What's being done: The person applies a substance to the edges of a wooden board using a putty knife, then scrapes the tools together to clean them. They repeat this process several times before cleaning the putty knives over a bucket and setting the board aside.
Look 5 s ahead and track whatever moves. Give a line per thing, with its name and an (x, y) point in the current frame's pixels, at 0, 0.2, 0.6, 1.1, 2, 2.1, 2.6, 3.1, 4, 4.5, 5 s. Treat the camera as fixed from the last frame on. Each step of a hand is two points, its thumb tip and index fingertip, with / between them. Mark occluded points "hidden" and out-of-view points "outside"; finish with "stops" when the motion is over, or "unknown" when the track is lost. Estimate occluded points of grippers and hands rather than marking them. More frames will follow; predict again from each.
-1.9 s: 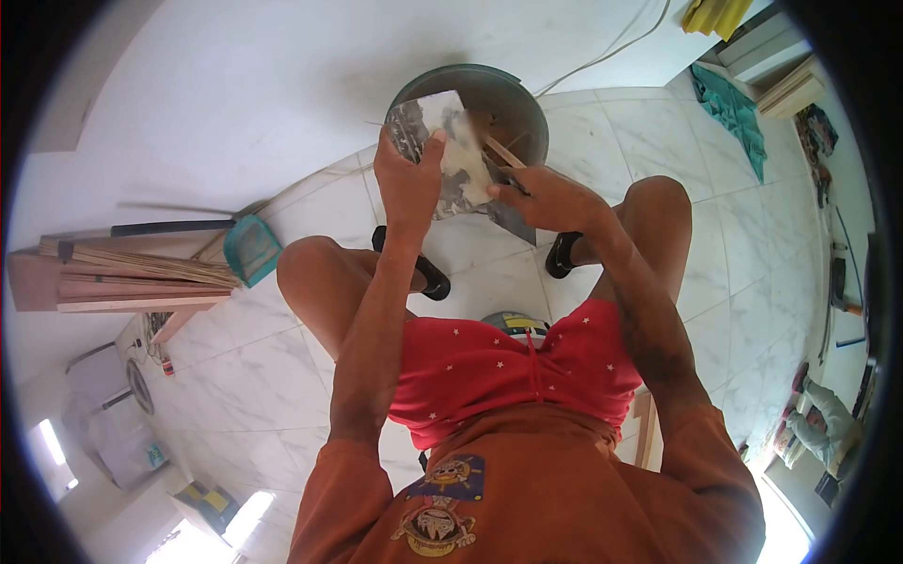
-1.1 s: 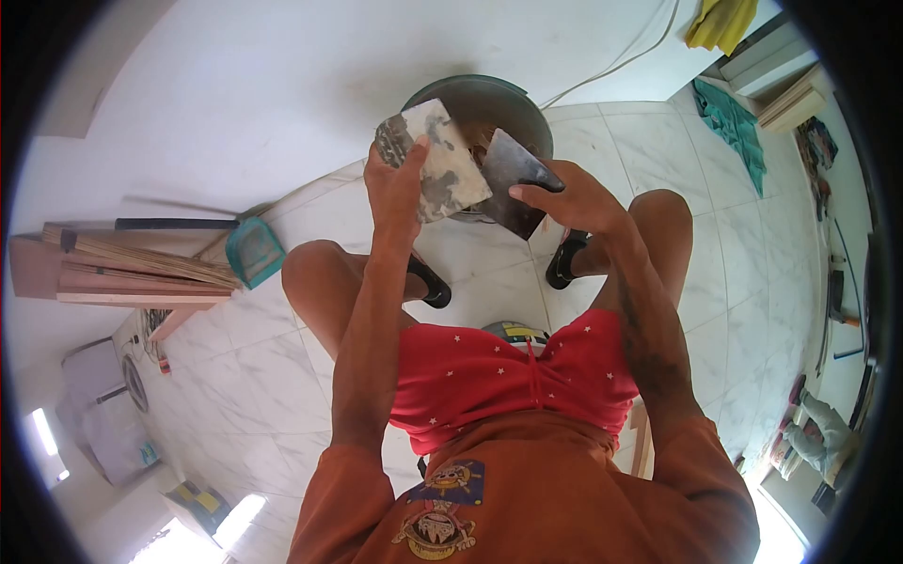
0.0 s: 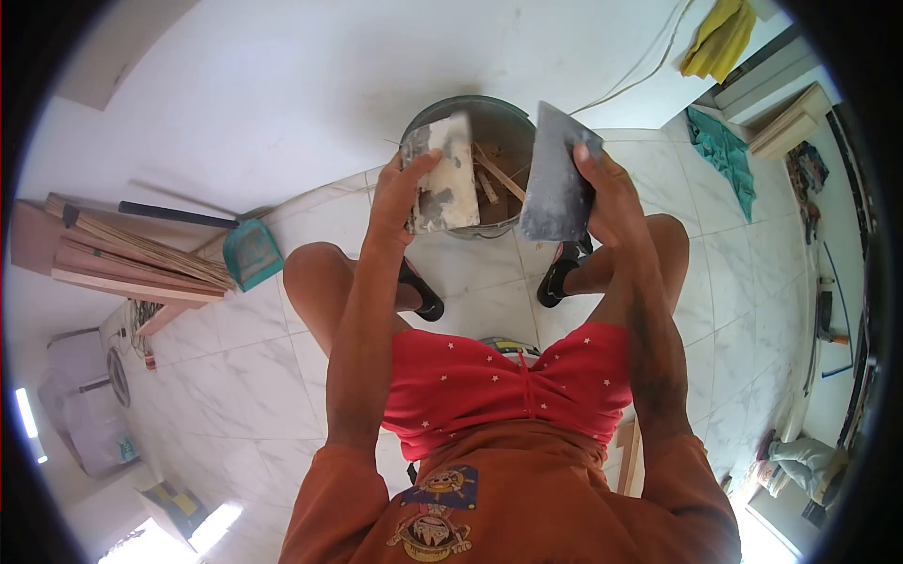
putty-covered metal scraper: (442, 172) (459, 181) (431, 155) (425, 162) (440, 182) (427, 180) (450, 202) (433, 175) (433, 171) (447, 151) (428, 183)
dark steel scraper: (559, 173) (521, 164) (510, 237) (474, 213) (503, 140) (523, 156) (518, 165) (522, 197) (470, 195) (440, 185) (472, 141)
left hand: (435, 150)/(439, 146) (453, 154)/(462, 154) (421, 135)/(433, 138) (408, 134)/(408, 137) (422, 152)/(427, 155) (409, 149)/(416, 153) (443, 172)/(452, 181) (414, 149)/(424, 153) (428, 158)/(441, 172) (430, 179)/(449, 190) (435, 180)/(460, 201)
right hand: (573, 144)/(553, 143) (532, 124)/(518, 140) (500, 195)/(516, 197) (518, 232)/(490, 207) (527, 161)/(519, 143) (534, 154)/(532, 146) (521, 143)/(512, 154) (525, 180)/(526, 183) (490, 218)/(488, 190) (471, 213)/(468, 182) (492, 179)/(489, 157)

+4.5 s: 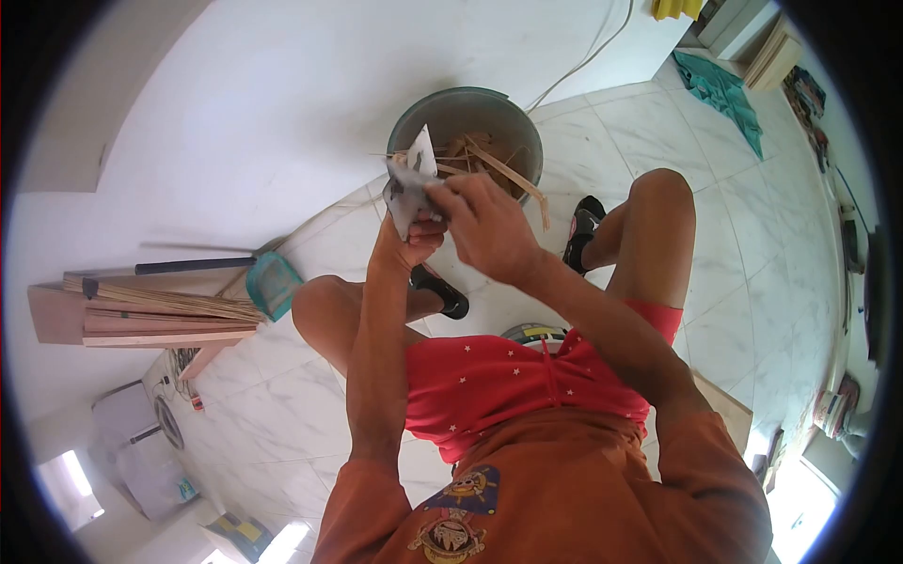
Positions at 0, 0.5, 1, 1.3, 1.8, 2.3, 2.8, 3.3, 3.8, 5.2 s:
putty-covered metal scraper: (420, 155) (406, 192) (440, 193) (425, 184) (412, 190) (407, 184) (420, 177) (395, 177) (437, 168) (425, 183)
dark steel scraper: (412, 195) (441, 141) (504, 160) (505, 179) (447, 179) (470, 163) (486, 136) (505, 180) (499, 177) (518, 148)
left hand: (411, 187)/(431, 194) (413, 188)/(441, 204) (426, 169)/(438, 180) (408, 161)/(415, 170) (394, 166)/(385, 171) (400, 169)/(385, 162) (416, 164)/(399, 155) (389, 163)/(376, 163) (431, 171)/(416, 164) (404, 161)/(399, 162)
right hand: (450, 215)/(438, 185) (470, 173)/(462, 152) (505, 130)/(490, 149) (503, 150)/(499, 165) (496, 199)/(470, 182) (499, 174)/(482, 160) (516, 153)/(505, 139) (503, 163)/(508, 168) (505, 156)/(500, 161) (532, 136)/(521, 152)

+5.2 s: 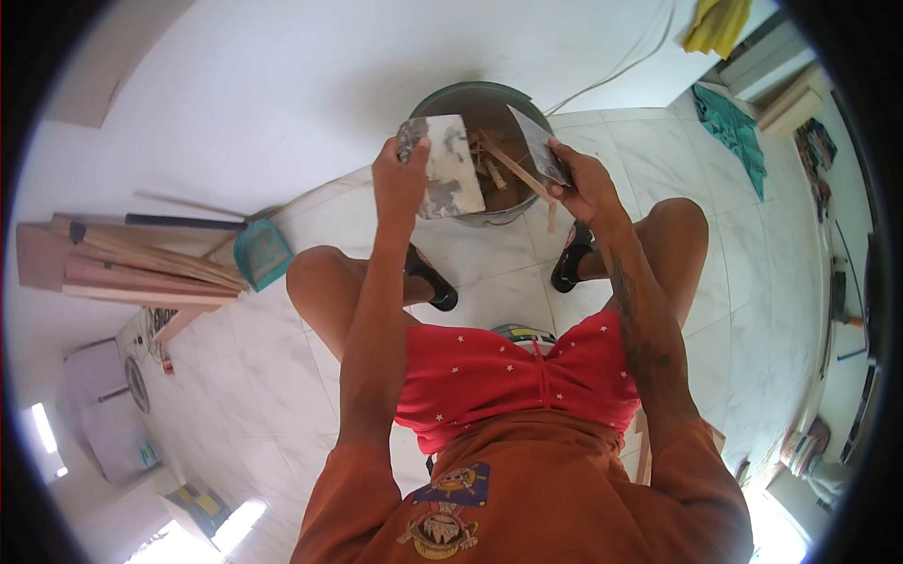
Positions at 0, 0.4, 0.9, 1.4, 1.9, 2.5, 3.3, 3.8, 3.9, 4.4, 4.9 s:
putty-covered metal scraper: (443, 166) (495, 161) (661, 231) (718, 256) (768, 252) (728, 489) outside outside outside outside outside
dark steel scraper: (539, 148) (606, 183) (760, 226) (764, 255) (750, 375) (694, 506) outside outside outside outside outside
left hand: (426, 141)/(419, 142) (487, 143)/(500, 158) (686, 193)/(672, 198) (753, 205)/(733, 202) (788, 240)/(775, 233) (744, 477)/(741, 467) (703, 468)/(715, 475) (705, 464)/(716, 473) (704, 468)/(717, 475) (689, 500)/(706, 496) (693, 500)/(708, 492)
right hand: (555, 139)/(541, 152) (634, 235)/(637, 206) (754, 265)/(765, 250) (783, 276)/(758, 261) (752, 389)/(761, 371) (702, 514)/(689, 504) outside outside outside outside outside

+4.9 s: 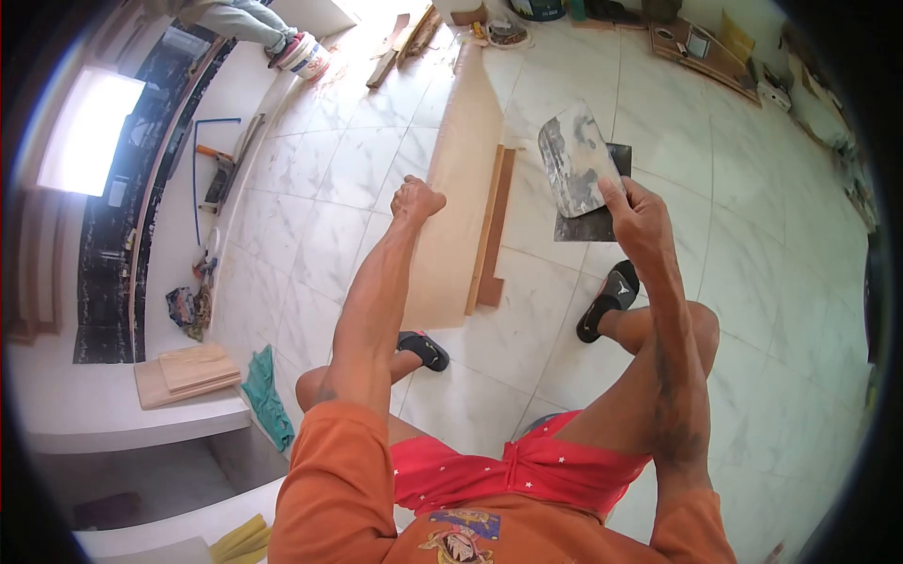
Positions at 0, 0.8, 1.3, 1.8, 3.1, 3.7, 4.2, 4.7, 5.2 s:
putty-covered metal scraper: (578, 159) (581, 160) (588, 166) (604, 177) (564, 238) (570, 187) (608, 169) (621, 134) (638, 80)
dark steel scraper: (593, 216) (594, 213) (597, 213) (608, 219) (572, 241) (586, 184) (625, 174) (642, 131) (658, 79)
wooden board with base: (460, 190) (435, 245) (439, 251) (455, 261) (407, 256) stops
blue and yellow paint bucket: (540, 424) (540, 424) (540, 424) (540, 424) (540, 424) (544, 482) (540, 483) (553, 470) (591, 402)
left hand: (434, 197)/(408, 187) (383, 218)/(398, 192) (405, 220)/(414, 213) (398, 242)/(394, 230) (470, 317)/(467, 308) (562, 456)/(565, 438) (595, 448)/(583, 427) (640, 403)/(626, 394) (677, 279)/(663, 295)
right hand: (604, 179)/(607, 205) (603, 178)/(600, 190) (612, 178)/(607, 196) (631, 178)/(621, 196) (571, 264)/(581, 264) (591, 195)/(601, 203) (624, 175)/(630, 189) (635, 132)/(641, 145) (656, 79)/(664, 88)

